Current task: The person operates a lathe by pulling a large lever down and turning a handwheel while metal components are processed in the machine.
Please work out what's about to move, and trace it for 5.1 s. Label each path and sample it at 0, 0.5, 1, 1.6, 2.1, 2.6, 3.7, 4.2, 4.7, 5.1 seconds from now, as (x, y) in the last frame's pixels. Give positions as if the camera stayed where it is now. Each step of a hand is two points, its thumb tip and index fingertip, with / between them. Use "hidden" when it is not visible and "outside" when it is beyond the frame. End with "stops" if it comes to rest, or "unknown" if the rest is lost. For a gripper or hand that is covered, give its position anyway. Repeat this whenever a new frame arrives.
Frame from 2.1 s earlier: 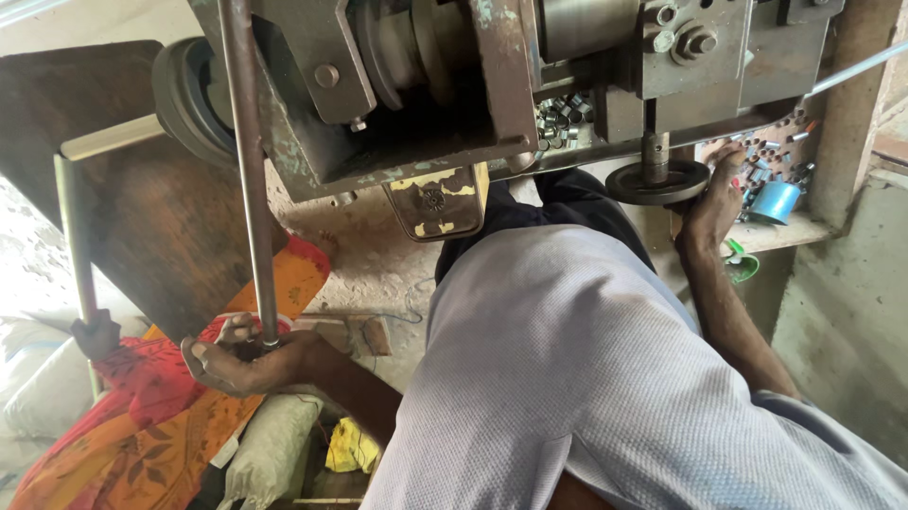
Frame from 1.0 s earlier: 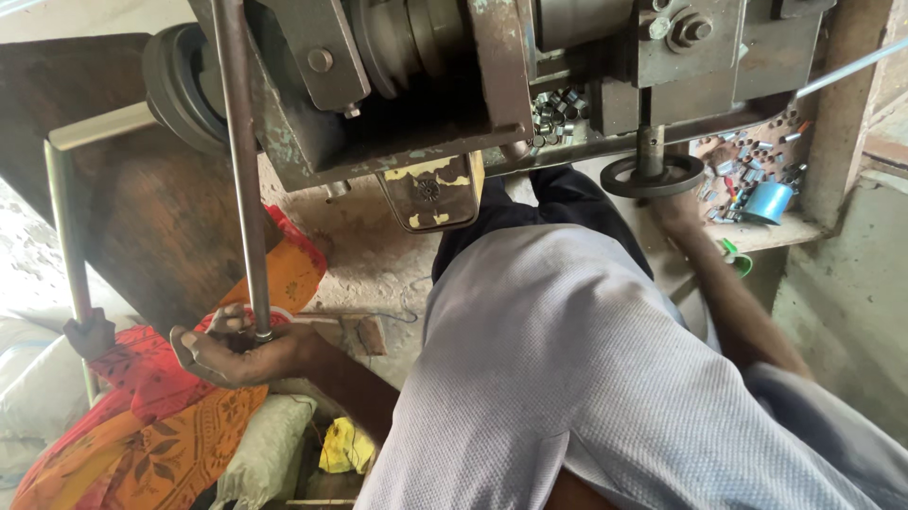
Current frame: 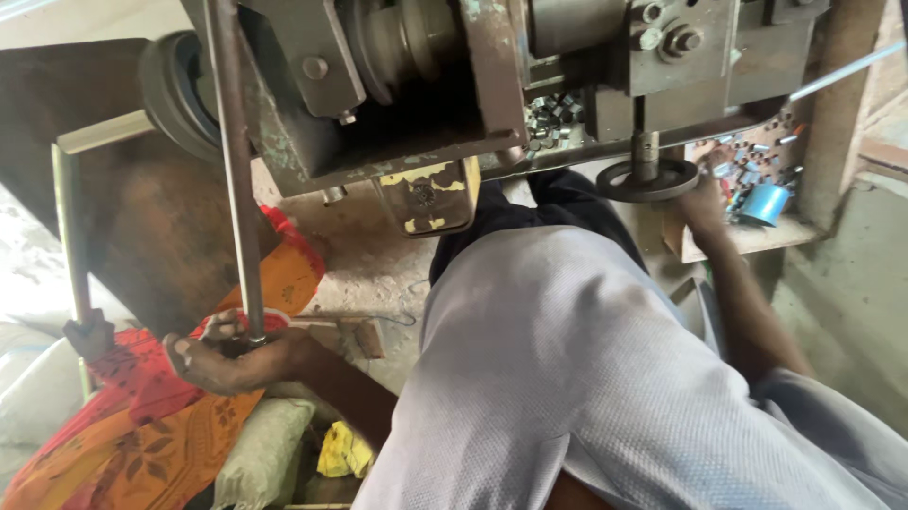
long steel lever: (238, 170) (248, 166) (250, 169) (246, 172) (261, 173) (242, 168) (248, 172) (250, 167) (257, 172) (246, 172)
left hand: (182, 349)/(165, 337) (190, 345)/(189, 322) (191, 347)/(188, 323) (194, 346)/(189, 323) (207, 355)/(192, 334) (185, 348)/(173, 326) (189, 347)/(174, 326) (189, 339)/(174, 322) (228, 330)/(194, 345) (185, 346)/(174, 326)
right hand: (655, 187)/(645, 188) (736, 161)/(680, 169) (742, 157)/(689, 179) (646, 190)/(638, 199) (635, 189)/(642, 178) (665, 184)/(657, 172) (744, 156)/(701, 192) (618, 198)/(612, 200) (636, 192)/(632, 190) (632, 211)/(628, 222)

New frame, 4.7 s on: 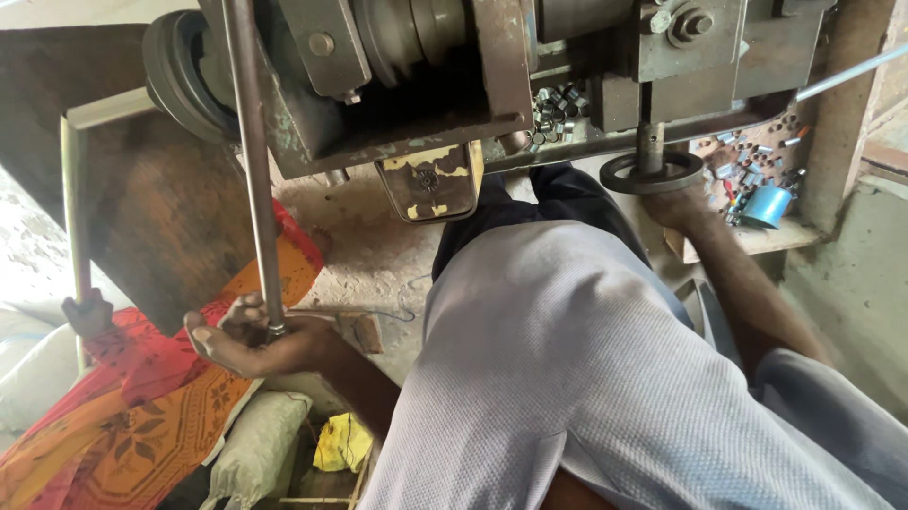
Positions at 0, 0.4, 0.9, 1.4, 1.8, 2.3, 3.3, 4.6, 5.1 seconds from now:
left hand: (227, 321)/(193, 336) (184, 338)/(172, 317) (185, 338)/(171, 319) (195, 336)/(189, 317) (188, 339)/(176, 320) (189, 334)/(180, 315) (240, 320)/(220, 322) (186, 345)/(181, 325) (197, 343)/(195, 322)
right hand: (637, 185)/(632, 183) (633, 203)/(628, 215) (707, 165)/(667, 171) (741, 148)/(687, 178) (733, 147)/(679, 173) (673, 189)/(662, 198) (622, 206)/(616, 216) (709, 160)/(670, 171) (748, 154)/(704, 185)

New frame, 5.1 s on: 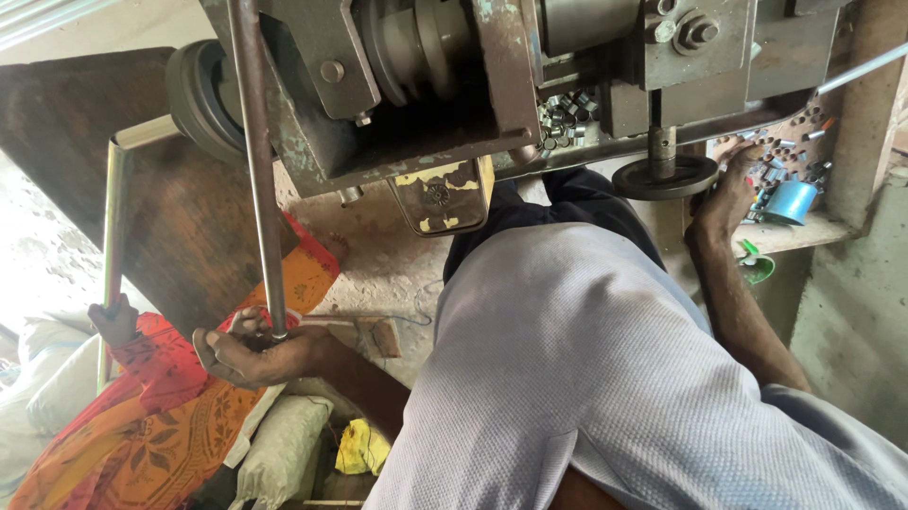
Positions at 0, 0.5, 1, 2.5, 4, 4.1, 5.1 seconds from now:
long steel lever: (261, 167) (259, 165) (252, 167) (258, 167) (265, 169) (264, 168) (292, 176)
left hand: (214, 344)/(212, 323) (207, 341)/(198, 323) (203, 339)/(191, 324) (218, 351)/(197, 338) (218, 344)/(209, 326) (221, 345)/(209, 329) (290, 327)/(252, 345)
right hand: (762, 153)/(717, 184) (758, 149)/(707, 170) (629, 182)/(628, 185) (664, 204)/(654, 210) (762, 150)/(694, 165) (759, 149)/(693, 170) (654, 177)/(648, 173)

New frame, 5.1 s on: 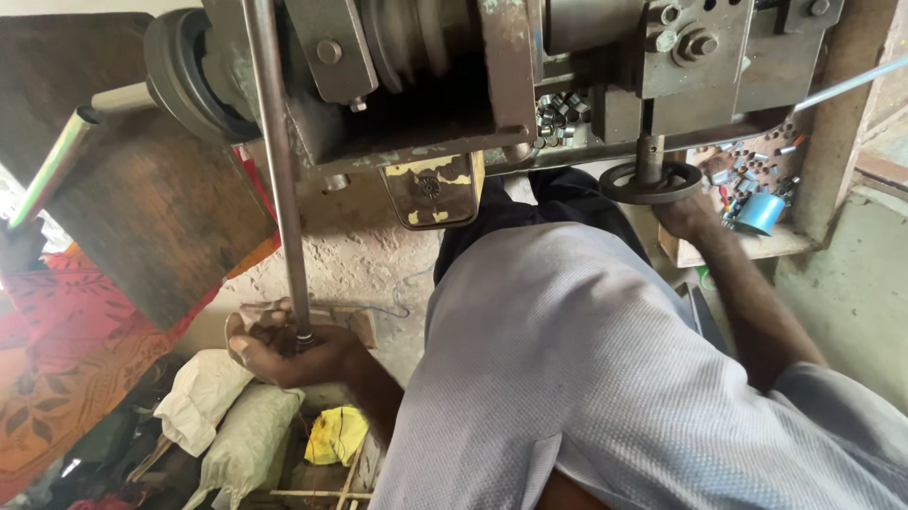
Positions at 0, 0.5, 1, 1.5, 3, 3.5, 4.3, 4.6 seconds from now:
long steel lever: (281, 167) (285, 171) (282, 166) (252, 153) (253, 158) (246, 158) (280, 166) (273, 181)
left hand: (273, 323)/(232, 341) (272, 327)/(236, 338) (253, 328)/(228, 332) (196, 342)/(169, 336) (214, 335)/(186, 336) (190, 341)/(170, 331) (256, 341)/(249, 316) (258, 350)/(246, 335)
right hand: (638, 186)/(633, 182) (620, 187)/(615, 178) (617, 189)/(611, 186) (667, 196)/(659, 185) (735, 168)/(677, 193) (676, 207)/(664, 204) (605, 195)/(618, 199) (606, 179)/(609, 180)

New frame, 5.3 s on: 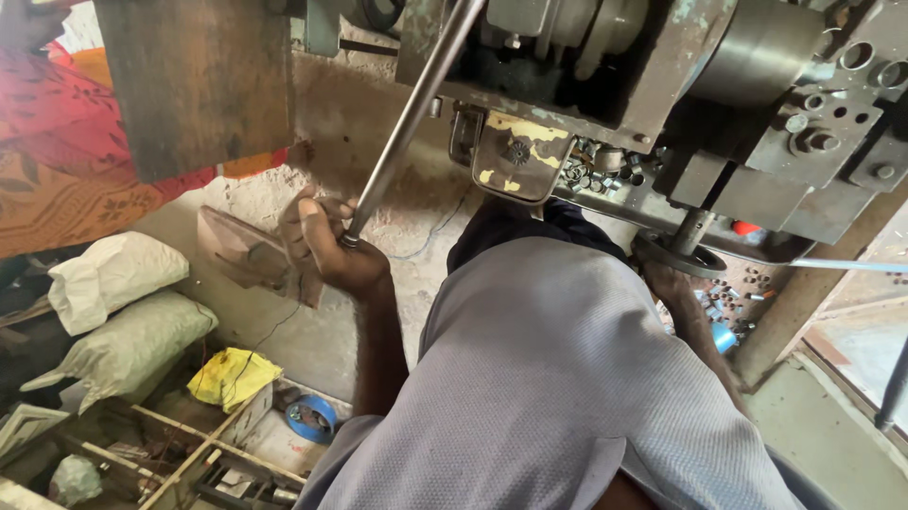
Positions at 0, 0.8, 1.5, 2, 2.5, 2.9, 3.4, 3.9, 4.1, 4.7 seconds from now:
long steel lever: (414, 111) (404, 63) (383, 60) (382, 67) (379, 63) (382, 63) (397, 65) (415, 75) (402, 75) (412, 60)
dark metal handwheel: (680, 255) (664, 274) (674, 280) (687, 282) (681, 281) (680, 279) (666, 282) (667, 277) (666, 276) (672, 280)
left hand: (304, 208)/(316, 193) (304, 199)/(278, 196) (239, 204)/(236, 188) (242, 198)/(247, 185) (238, 195)/(244, 180) (240, 195)/(251, 179) (278, 198)/(261, 185) (319, 219)/(280, 220) (301, 218)/(267, 214) (299, 192)/(273, 183)
right hand: (638, 246)/(634, 256) (629, 267)/(630, 261) (685, 295)/(675, 291) (763, 297)/(706, 291) (768, 298)/(714, 314) (764, 295)/(704, 297) (658, 283)/(654, 284) (667, 287)/(664, 283) (644, 278)/(642, 276) (673, 292)/(665, 289)

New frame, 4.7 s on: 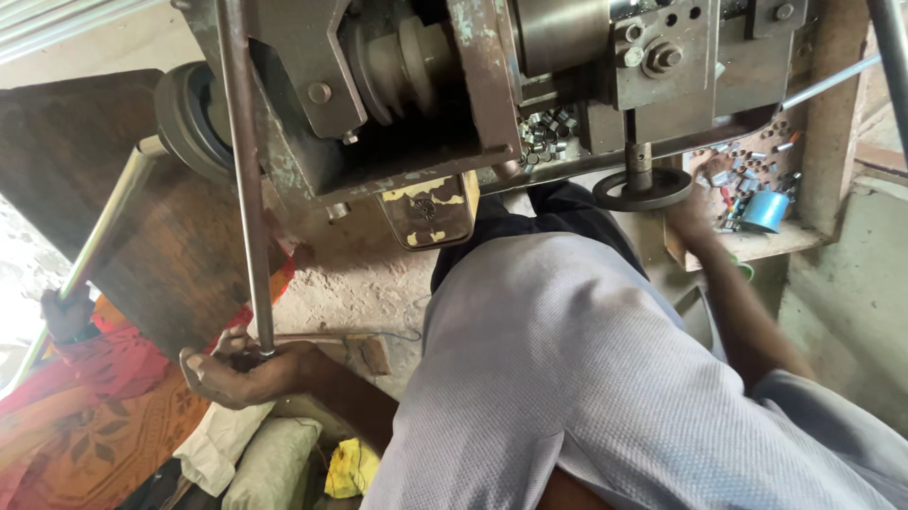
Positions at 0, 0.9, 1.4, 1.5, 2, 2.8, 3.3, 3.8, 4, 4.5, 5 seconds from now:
long steel lever: (248, 184) (251, 186) (251, 190) (252, 190) (247, 191) (253, 177) (254, 180) (249, 178) (253, 179) (245, 171) (266, 181)
left hand: (222, 345)/(190, 358) (222, 353)/(199, 354) (225, 351)/(199, 357) (225, 349)/(197, 356) (228, 347)/(194, 363) (200, 360)/(183, 354) (212, 363)/(191, 362) (194, 364)/(178, 357) (195, 361)/(190, 344) (193, 359)/(191, 337) (238, 349)/(205, 380)
right hand: (647, 200)/(641, 199) (728, 164)/(687, 197) (719, 171)/(669, 186) (663, 192)/(642, 201) (618, 216)/(617, 218) (663, 207)/(649, 213) (720, 169)/(663, 186) (728, 159)/(698, 198) (728, 162)/(684, 196) (588, 197)/(595, 200) (617, 208)/(611, 204)

